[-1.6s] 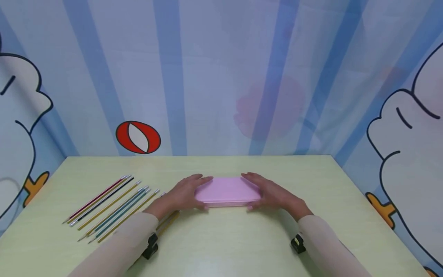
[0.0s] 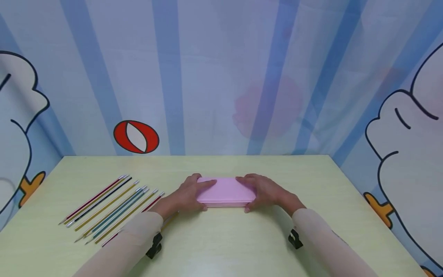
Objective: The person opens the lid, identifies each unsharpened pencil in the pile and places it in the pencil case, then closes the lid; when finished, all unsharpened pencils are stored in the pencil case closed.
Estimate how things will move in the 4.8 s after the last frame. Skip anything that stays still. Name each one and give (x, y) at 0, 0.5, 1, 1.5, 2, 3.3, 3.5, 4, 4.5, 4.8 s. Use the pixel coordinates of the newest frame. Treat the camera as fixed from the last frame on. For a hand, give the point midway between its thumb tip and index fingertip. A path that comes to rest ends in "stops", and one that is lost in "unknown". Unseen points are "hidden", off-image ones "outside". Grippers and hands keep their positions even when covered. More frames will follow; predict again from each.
pink pencil case: (226, 192) (226, 192) (226, 192) (227, 192) (227, 191) (226, 191) (225, 190) (225, 187) (225, 182) (225, 182)
left hand: (212, 190) (213, 190) (212, 190) (213, 189) (212, 189) (204, 177) (202, 176) (201, 175) (205, 178) (206, 182)
right hand: (238, 189) (238, 189) (239, 189) (240, 187) (242, 184) (243, 167) (244, 164) (246, 156) (247, 149) (248, 149)

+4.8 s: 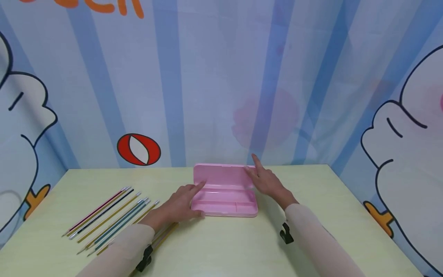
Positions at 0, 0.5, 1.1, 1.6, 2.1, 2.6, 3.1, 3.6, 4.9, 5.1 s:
right hand: (247, 158) (247, 160) (254, 174) (246, 193) (243, 196) stops

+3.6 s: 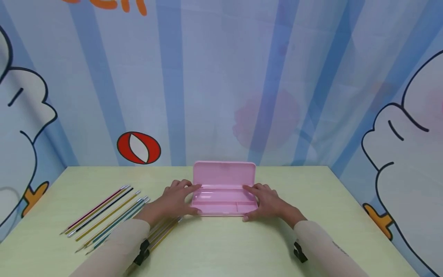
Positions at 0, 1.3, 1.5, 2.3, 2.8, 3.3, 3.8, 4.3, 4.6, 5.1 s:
left hand: (202, 194) (129, 185) (123, 189) (117, 195) (118, 195) (118, 196) (118, 197) (119, 196) stops

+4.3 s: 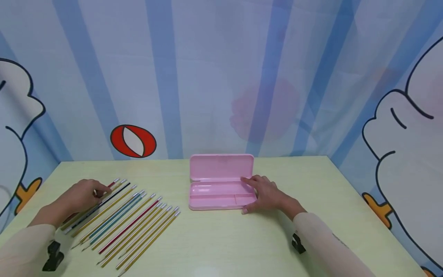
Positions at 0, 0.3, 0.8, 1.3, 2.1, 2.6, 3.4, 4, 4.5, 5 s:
yellow unsharpened pencil: (93, 205) (94, 205) (95, 203) (96, 203) (93, 197) (104, 190) (135, 191) (162, 193) (180, 191) (193, 192)
left hand: (115, 192) (115, 191) (117, 191) (118, 190) (117, 183) (128, 177) (155, 181) (180, 185) (196, 183) (206, 185)

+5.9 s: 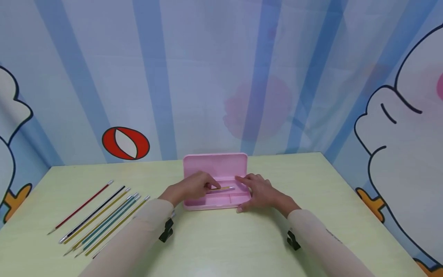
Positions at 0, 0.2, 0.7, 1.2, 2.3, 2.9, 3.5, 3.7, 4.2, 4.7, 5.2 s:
yellow unsharpened pencil: (204, 192) (205, 190) (212, 192) (218, 191) hidden hidden hidden hidden hidden hidden hidden
left hand: (214, 185) (216, 185) (222, 186) (224, 186) (207, 178) (181, 182) (154, 187) (147, 190) (136, 195) (126, 197) (114, 198)

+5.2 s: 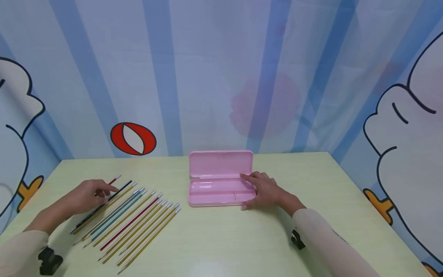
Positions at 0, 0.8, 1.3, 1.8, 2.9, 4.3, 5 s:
dark blue unsharpened pencil: (101, 207) (101, 207) (101, 206) (101, 206) (102, 205) (104, 192) (115, 186)
left hand: (122, 192) (120, 192) (121, 192) (121, 193) (120, 194) (121, 179) (131, 175)

